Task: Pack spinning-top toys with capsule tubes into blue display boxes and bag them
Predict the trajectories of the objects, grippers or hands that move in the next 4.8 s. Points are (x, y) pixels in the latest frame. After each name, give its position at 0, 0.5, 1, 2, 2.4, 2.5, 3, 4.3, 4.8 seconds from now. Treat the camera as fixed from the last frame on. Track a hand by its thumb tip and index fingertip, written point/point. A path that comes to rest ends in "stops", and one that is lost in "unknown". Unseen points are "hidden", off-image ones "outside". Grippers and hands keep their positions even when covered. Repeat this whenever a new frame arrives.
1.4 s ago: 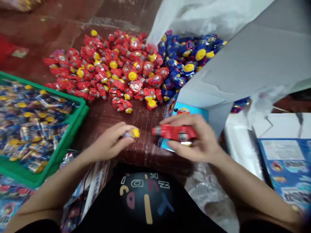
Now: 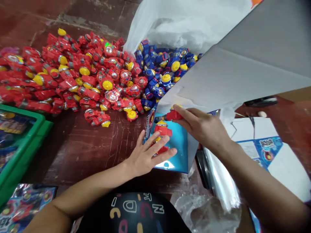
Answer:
red spinning-top toy: (174, 115) (167, 116) stops
red spinning-top toy: hidden hidden hidden (133, 171) (140, 183) (146, 192) (172, 198) (169, 174) (169, 174)
red spinning-top toy: hidden hidden hidden hidden hidden hidden hidden (95, 121) (99, 147)
capsule tube with yellow cap: hidden hidden hidden (105, 177) (122, 196) (125, 197) (142, 203) hidden hidden
left hand: (161, 154)/(177, 152) (158, 150)/(156, 132) (149, 165)/(138, 135) (108, 184)/(115, 164) (122, 201)/(129, 189) (123, 201)/(131, 190) (150, 214)/(153, 200) (16, 141)/(9, 141) (28, 145)/(40, 139)
right hand: (178, 119)/(175, 106) (155, 136)/(167, 110) (127, 137)/(132, 105) (122, 180)/(121, 166) (127, 196)/(131, 182) (130, 232)/(133, 186) (183, 222)/(179, 185) (98, 128)/(96, 115) (98, 153)/(92, 138)

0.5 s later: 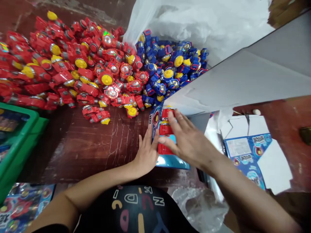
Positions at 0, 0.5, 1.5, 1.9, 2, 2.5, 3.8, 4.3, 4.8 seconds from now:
red spinning-top toy: hidden hidden (134, 171) (141, 182) (148, 191) (173, 196) (169, 171) stops
red spinning-top toy: hidden hidden hidden hidden hidden hidden (93, 119) (100, 149) (140, 154)
capsule tube with yellow cap: hidden hidden (106, 178) (124, 197) (127, 197) (144, 202) hidden hidden hidden
capsule tube with yellow cap: hidden hidden hidden hidden hidden hidden hidden (60, 148) (109, 161)
left hand: (158, 148)/(156, 131) (150, 164)/(139, 134) (110, 185)/(116, 164) (124, 201)/(131, 189) (125, 201)/(134, 190) (152, 212)/(154, 198) (5, 142)/outside (20, 150)/(33, 142) (116, 165)/(121, 151)
right hand: (157, 135)/(168, 109) (129, 137)/(134, 104) (124, 180)/(122, 167) (130, 196)/(133, 181) (134, 232)/(134, 186) (184, 218)/(180, 183) (96, 127)/(94, 113) (100, 155)/(92, 139) (137, 159)/(134, 146)

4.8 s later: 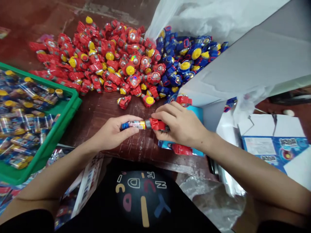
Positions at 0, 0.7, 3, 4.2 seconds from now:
red spinning-top toy: (158, 124) (204, 139) hidden hidden
red spinning-top toy: hidden hidden (122, 100) (254, 157)
capsule tube with yellow cap: (133, 126) (174, 135) hidden hidden
left hand: (139, 128)/(142, 121) (185, 137)/(175, 146) (60, 110)/(49, 118) (200, 151)/(219, 149)
right hand: (155, 128)/(153, 118) (212, 136)/(208, 118) (122, 107)/(116, 101) (285, 152)/(249, 143)

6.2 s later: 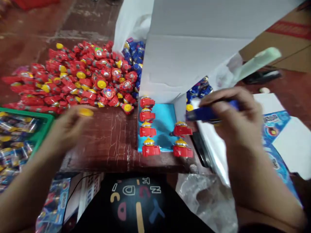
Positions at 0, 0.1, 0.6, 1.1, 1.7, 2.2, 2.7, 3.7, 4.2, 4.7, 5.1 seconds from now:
blue spinning-top toy: (211, 113) (182, 126) (190, 146) (182, 139) (187, 121) (199, 118) (207, 152) (165, 103) stops
blue spinning-top toy: hidden hidden hidden hidden hidden hidden hidden hidden (192, 105) (239, 102) (185, 143)
capsule tube with yellow cap: (84, 113) (135, 131) (152, 143) (150, 137) (153, 122) (165, 119) (164, 149) hidden hidden hidden hidden
capsule tube with yellow cap: hidden hidden hidden hidden hidden hidden hidden hidden hidden (106, 116) (153, 138)
left hand: (92, 129)/(97, 130) (127, 141)/(124, 138) (162, 151)/(161, 145) (160, 146)/(149, 149) (160, 130)/(163, 111) (170, 125)/(165, 116) (177, 160)/(167, 157) (153, 104)/(156, 96) unknown
right hand: (213, 107)/(200, 105) (181, 123)/(182, 123) (189, 152)/(186, 146) (185, 134)/(179, 141) (187, 124)/(187, 96) (185, 133)/(189, 103) (187, 158)/(199, 152) (161, 102)/(164, 102) (187, 108)/(190, 99) (255, 99)/(227, 83) (176, 146)/(176, 135)

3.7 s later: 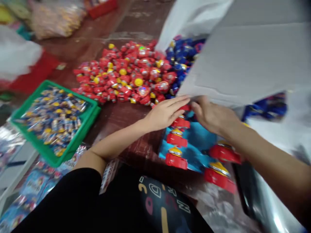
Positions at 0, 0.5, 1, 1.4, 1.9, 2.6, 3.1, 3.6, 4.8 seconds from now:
blue spinning-top toy: hidden (231, 114) outside (218, 165) (226, 138) (185, 124) (190, 125) stops
blue spinning-top toy: hidden hidden hidden hidden hidden hidden hidden (294, 139) (191, 189)
capsule tube with yellow cap: hidden hidden (128, 113) (172, 145) (173, 129) hidden hidden hidden hidden
capsule tube with yellow cap: hidden hidden hidden hidden hidden hidden hidden (104, 114) (150, 164)
right hand: (188, 106)/(192, 106) (222, 117)/(230, 106) outside (200, 162)/(202, 149) (226, 157)/(225, 117) (191, 135)/(189, 121) unknown

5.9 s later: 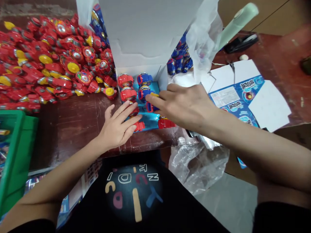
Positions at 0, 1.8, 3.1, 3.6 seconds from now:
blue spinning-top toy: hidden (188, 79) (158, 121) (153, 123)
capsule tube with yellow cap: hidden (93, 112) (131, 127) hidden
left hand: (135, 125)/(142, 116) (97, 118)/(102, 112) (135, 132)/(134, 118) (135, 131)/(139, 125)
right hand: (161, 105)/(154, 101) (174, 91)/(183, 62) (141, 136)/(147, 107) (152, 125)/(152, 114)

